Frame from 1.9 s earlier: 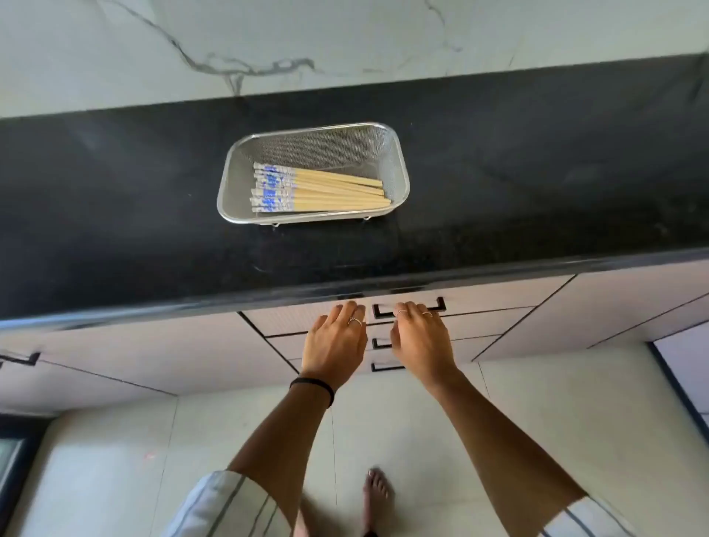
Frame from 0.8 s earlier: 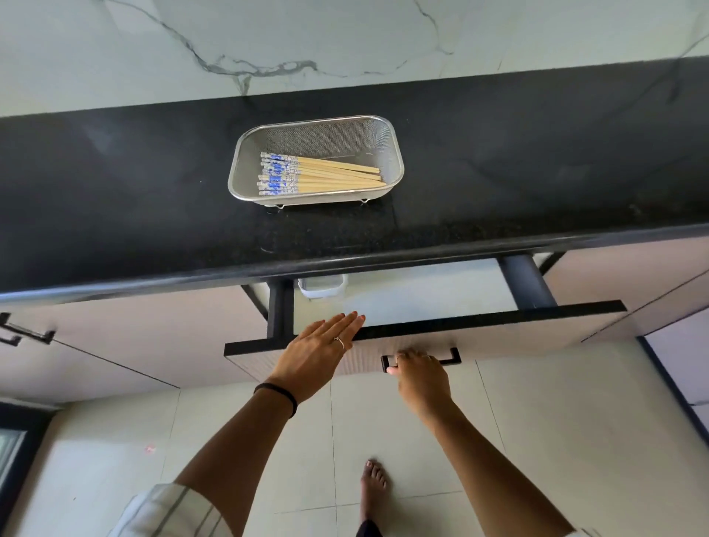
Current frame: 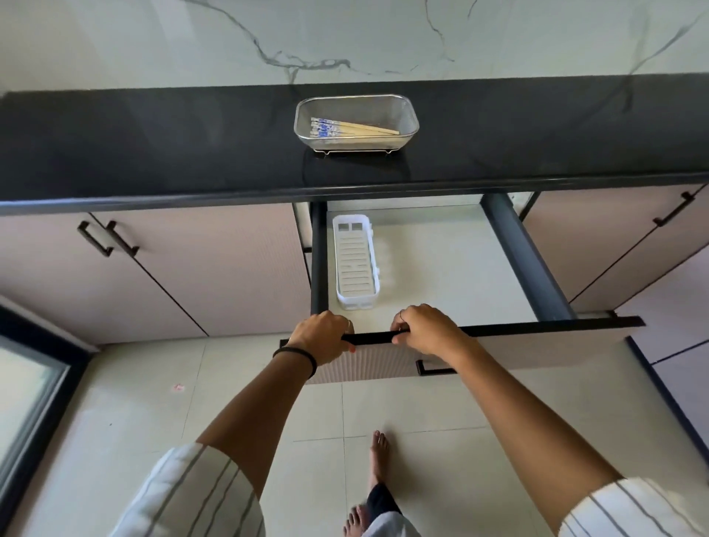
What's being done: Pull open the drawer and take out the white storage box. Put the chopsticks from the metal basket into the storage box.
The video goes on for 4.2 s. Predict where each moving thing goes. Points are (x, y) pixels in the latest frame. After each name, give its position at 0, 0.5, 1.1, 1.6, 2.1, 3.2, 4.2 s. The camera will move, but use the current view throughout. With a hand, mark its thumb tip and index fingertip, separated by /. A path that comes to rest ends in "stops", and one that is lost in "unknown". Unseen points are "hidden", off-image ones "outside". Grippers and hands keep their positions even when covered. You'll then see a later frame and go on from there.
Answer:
pink-fronted kitchen drawer: (438, 277) (445, 303) (432, 306) stops
white slotted storage box: (356, 260) (356, 260) (356, 260) (354, 299) (358, 296) (344, 271) (344, 271)
bunch of blue-patterned wooden chopsticks: hidden hidden hidden hidden hidden (346, 130) (361, 131)
left hand: (355, 344)/(350, 332) (358, 386)/(352, 369) (353, 339)/(349, 317) (338, 325)/(338, 293) (331, 289)/(331, 272) (305, 144)/(295, 127) (313, 145)/(306, 130)
right hand: (394, 339)/(393, 330) (401, 386)/(399, 375) (387, 320)/(396, 321) (376, 284)/(372, 272) (369, 272)/(368, 265) (354, 125)/(359, 124) (369, 134)/(363, 130)

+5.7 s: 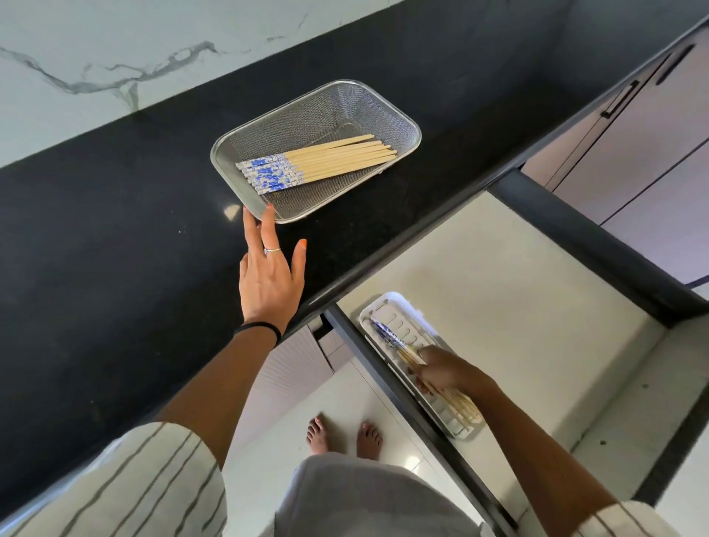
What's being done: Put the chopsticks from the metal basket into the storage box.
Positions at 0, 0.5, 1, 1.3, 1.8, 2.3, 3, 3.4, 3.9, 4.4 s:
right hand: (422, 369)/(412, 375) (421, 367)/(417, 374) (415, 361)/(415, 359) (419, 352)/(416, 351) (426, 370)/(413, 354) (425, 375)/(416, 368) (416, 373)/(411, 369) (412, 380)/(406, 365) (419, 380)/(412, 372) (437, 392)/(431, 391)

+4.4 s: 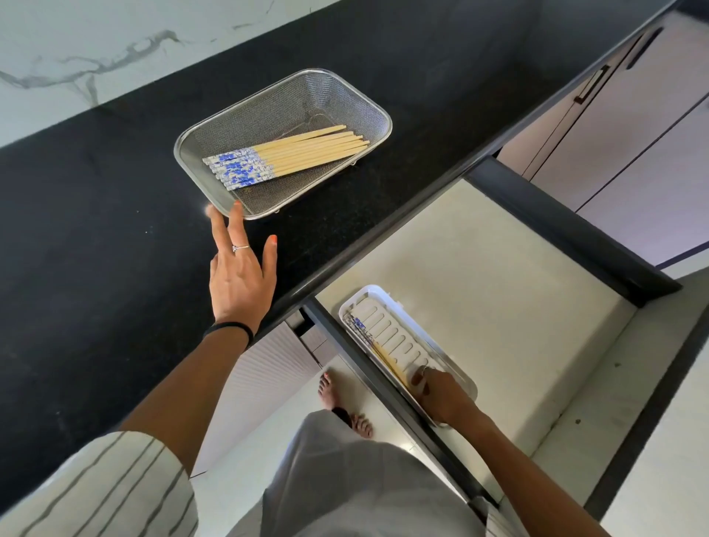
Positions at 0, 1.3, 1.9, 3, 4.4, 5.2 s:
bunch of blue-patterned wooden chopsticks: hidden (301, 164) (292, 119) (400, 352) (408, 347) (396, 362)
left hand: (272, 238)/(237, 206) (271, 228)/(238, 205) (270, 227)/(237, 202) (266, 230)/(239, 202) (260, 228)/(239, 202) (250, 228)/(233, 202)
right hand: (419, 382)/(413, 382) (309, 173)/(303, 166) (306, 125)/(290, 122) (397, 346)/(402, 349) (409, 351)/(406, 339) (393, 357)/(385, 352)

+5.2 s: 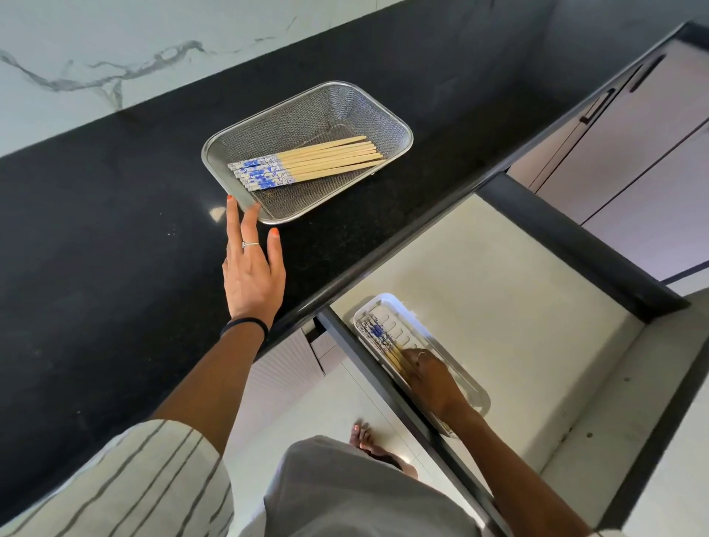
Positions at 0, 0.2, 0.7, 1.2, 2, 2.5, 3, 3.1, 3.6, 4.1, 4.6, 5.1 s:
right hand: (406, 365)/(398, 360) (407, 365)/(395, 348) (400, 360)/(395, 349) (399, 361)/(398, 343) (403, 353)/(391, 342) (401, 345)/(392, 345) (403, 356)/(394, 357) (397, 354)/(394, 354) (408, 341)/(398, 340) (396, 163)/(383, 157) (327, 174)/(316, 163) (327, 175)/(315, 161)

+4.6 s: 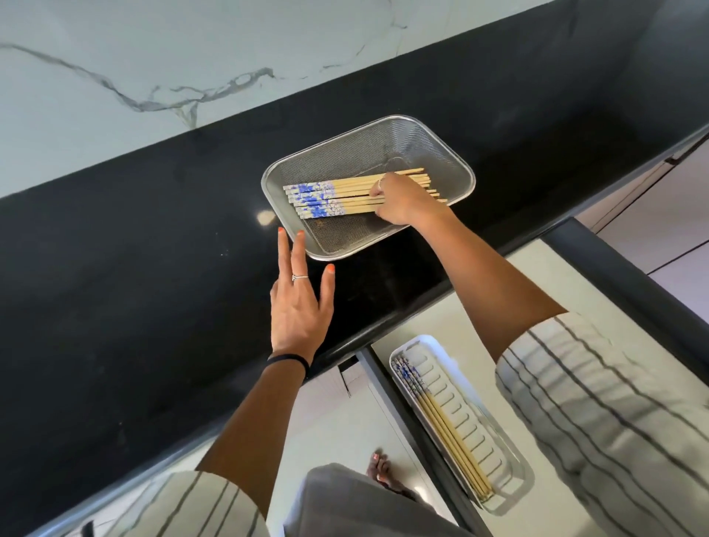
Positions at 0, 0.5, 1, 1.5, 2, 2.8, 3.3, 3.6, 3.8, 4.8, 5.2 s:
bunch of blue-patterned wooden chopsticks: (372, 206) (371, 205) (383, 177) (482, 348) (471, 419) (454, 414) stops
right hand: (381, 208)/(371, 196) (380, 209)/(370, 194) (388, 187)/(376, 179) (473, 348)/(467, 349) (463, 415)/(466, 416) (461, 408)/(454, 391) (446, 429)/(440, 412) (447, 437)/(424, 405) (441, 426)/(424, 408) (458, 430)/(440, 401) (451, 426)/(436, 401)

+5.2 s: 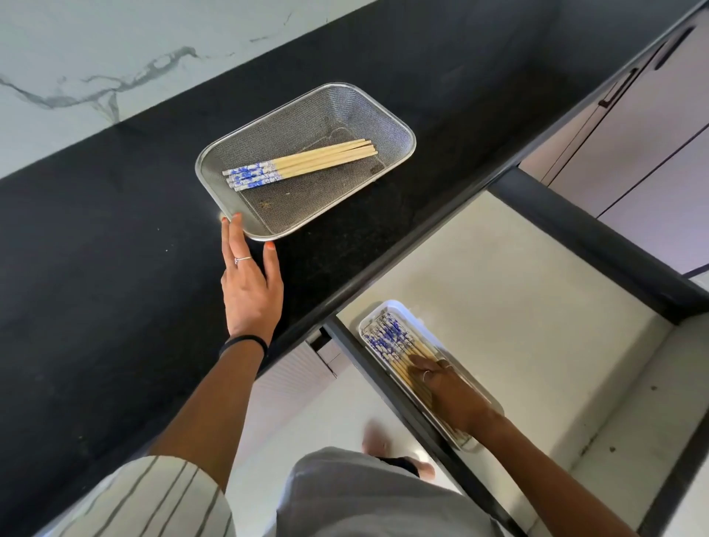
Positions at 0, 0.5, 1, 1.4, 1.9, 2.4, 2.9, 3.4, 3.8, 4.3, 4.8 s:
right hand: (425, 382)/(408, 362) (422, 393)/(403, 371) (429, 395)/(409, 367) (421, 391)/(408, 370) (418, 388)/(407, 377) (418, 381)/(411, 358) (405, 379)/(398, 366) (407, 383)/(392, 358) (404, 374)/(388, 352) (408, 379)/(390, 358) (423, 376)/(414, 354)

